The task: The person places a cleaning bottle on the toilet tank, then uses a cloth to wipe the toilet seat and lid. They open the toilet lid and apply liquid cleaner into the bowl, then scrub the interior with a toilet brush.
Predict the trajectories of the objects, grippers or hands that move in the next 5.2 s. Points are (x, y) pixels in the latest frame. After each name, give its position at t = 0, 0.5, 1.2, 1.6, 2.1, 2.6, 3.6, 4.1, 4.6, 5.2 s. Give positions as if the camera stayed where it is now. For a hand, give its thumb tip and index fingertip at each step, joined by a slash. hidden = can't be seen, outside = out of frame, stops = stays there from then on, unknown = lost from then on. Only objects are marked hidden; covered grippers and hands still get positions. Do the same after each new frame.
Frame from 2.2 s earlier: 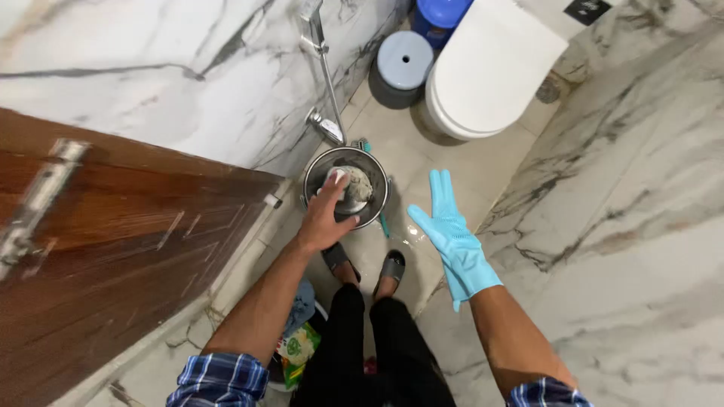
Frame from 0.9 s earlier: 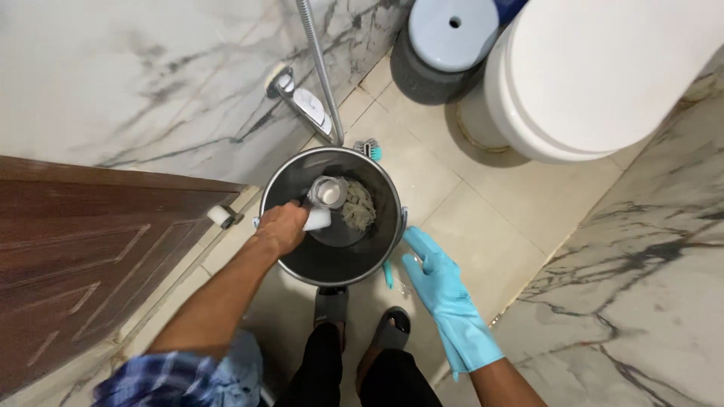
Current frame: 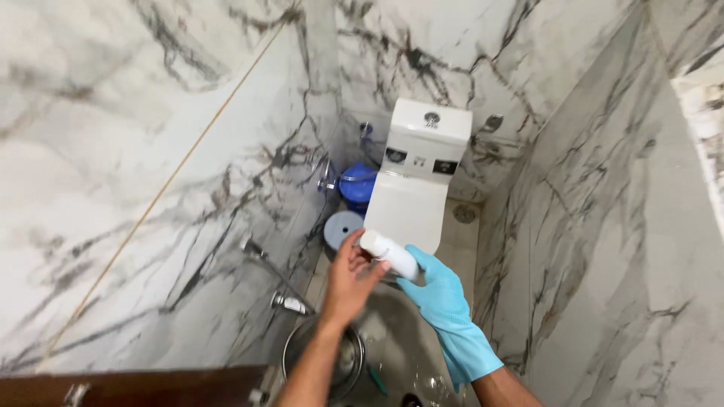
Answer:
white toilet cleaner bottle: (391, 256) (434, 193) (445, 137) (424, 112) (409, 108) (398, 100) (400, 100) (403, 80) (398, 92) (396, 94)
left hand: (389, 271)/(370, 236) (470, 200)/(449, 178) (453, 114)/(442, 102) (454, 90)/(430, 86) (416, 79)/(404, 80) (400, 109)/(396, 112) (399, 117)/(398, 121) (401, 120)/(401, 123) stops
right hand: (400, 279)/(412, 248) (471, 221)/(477, 198) (465, 138)/(481, 111) (440, 113)/(451, 96) (421, 95)/(426, 88) (406, 90)/(406, 79) (417, 82)/(420, 83) (410, 56)/(414, 40) (405, 63)/(396, 60) (405, 63)/(398, 64)

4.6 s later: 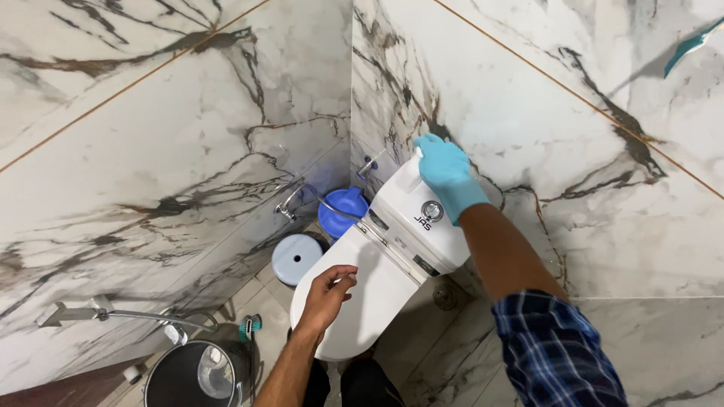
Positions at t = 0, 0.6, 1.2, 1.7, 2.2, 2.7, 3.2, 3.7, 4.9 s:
teal and grey toilet brush: (251, 337) (251, 337) (251, 337) (251, 337) (251, 337) (251, 337) (251, 337) (251, 337) (255, 372)
left hand: (352, 278)/(358, 270) (347, 275)/(354, 269) (349, 273)/(357, 268) (320, 293)/(326, 286) (194, 356)/(201, 339) outside outside outside/(207, 393) outside
right hand: (426, 155)/(418, 142) (431, 150)/(423, 142) (439, 147)/(429, 139) (412, 149)/(414, 134) (299, 293)/(299, 271) outside/(187, 391) outside (256, 394)/(266, 380) (251, 397)/(261, 406)

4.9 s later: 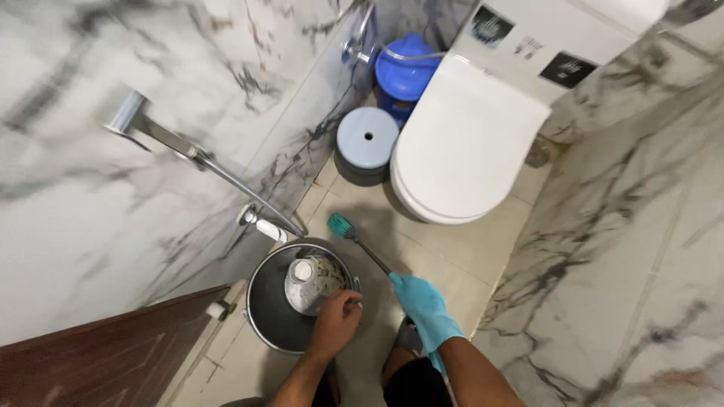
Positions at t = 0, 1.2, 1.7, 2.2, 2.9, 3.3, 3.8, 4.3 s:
teal and grey toilet brush: (374, 259) (536, 228) (645, 137) outside (586, 61) (547, 66) (542, 73) (542, 73)
left hand: (359, 307)/(359, 298) (617, 268)/(624, 241) outside/(716, 110) (666, 149)/(638, 132) (605, 149)/(583, 142) (573, 161)/(551, 156) (592, 139)/(569, 138) (595, 138)/(574, 136)
right hand: (393, 276)/(401, 290) outside/(703, 216) outside outside outside outside outside outside

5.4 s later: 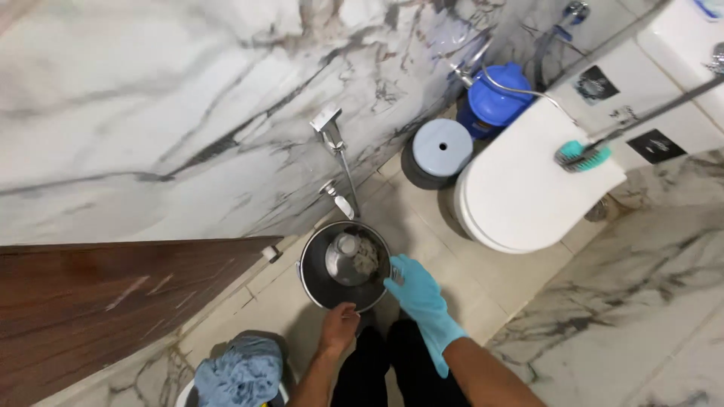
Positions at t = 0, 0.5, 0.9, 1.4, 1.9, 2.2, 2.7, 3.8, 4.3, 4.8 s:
clear jar of white powder: (346, 244) (346, 244) (338, 255) (384, 272) (650, 367) outside hidden outside outside outside
left hand: (358, 315)/(354, 308) (356, 270)/(339, 256) (346, 270)/(345, 248) (382, 290)/(379, 249) outside/(698, 279) outside outside outside outside (481, 301)/(483, 267)
right hand: (387, 282)/(395, 259) (368, 271)/(375, 250) (373, 267)/(380, 245) (385, 302)/(406, 258) (575, 367)/(672, 329) outside outside outside outside (621, 387)/(623, 343)

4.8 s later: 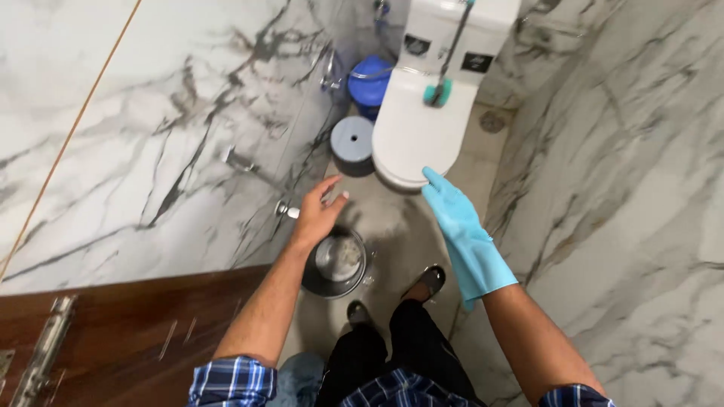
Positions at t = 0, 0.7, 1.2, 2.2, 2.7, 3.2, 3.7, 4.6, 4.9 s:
off-white stringy cloth: (348, 256) (348, 256) (341, 253) (342, 248) (365, 269) (390, 261) (480, 218) outside outside
left hand: (347, 196)/(342, 178) (342, 259)/(340, 255) (347, 259)/(345, 262) (333, 256)/(328, 235) (357, 254)/(358, 232) (374, 272)/(370, 240) (480, 226)/(477, 201) (663, 132)/(662, 142) outside
right hand: (426, 193)/(428, 172) (372, 248)/(372, 241) (381, 239)/(383, 232) (335, 272)/(347, 226) (359, 257)/(359, 235) (397, 258)/(396, 243) (501, 224)/(493, 200) outside outside

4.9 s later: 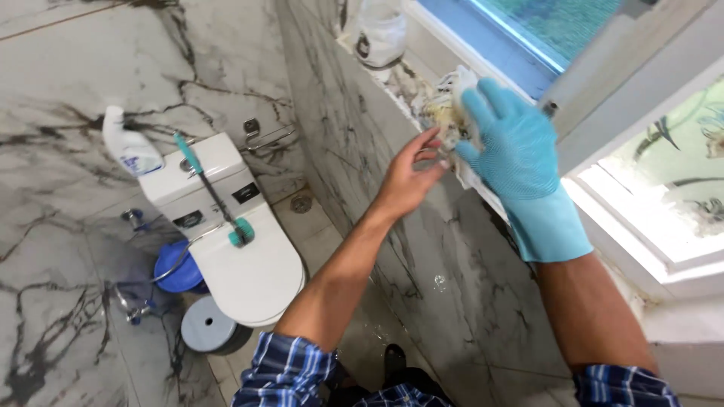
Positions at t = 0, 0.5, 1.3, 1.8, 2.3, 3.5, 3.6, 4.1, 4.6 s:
teal and grey toilet brush: (213, 192) (213, 192) (213, 192) (213, 192) (217, 183) (259, 221) (260, 218) (268, 206) (294, 224)
left hand: (443, 166)/(436, 128) (448, 185)/(452, 161) (239, 325)/(239, 316) (221, 268)/(223, 264) (226, 303)/(229, 302) (271, 331)/(270, 327) (270, 331)/(271, 327) (276, 312)/(277, 308) (288, 314)/(290, 315)
right hand: (461, 146)/(468, 96) (472, 179)/(473, 150) (307, 260)/(300, 239) (240, 200)/(237, 183) (165, 150)/(160, 125) (239, 213)/(245, 202) (241, 208)/(243, 197) (256, 193)/(262, 183) (300, 222)/(300, 207)

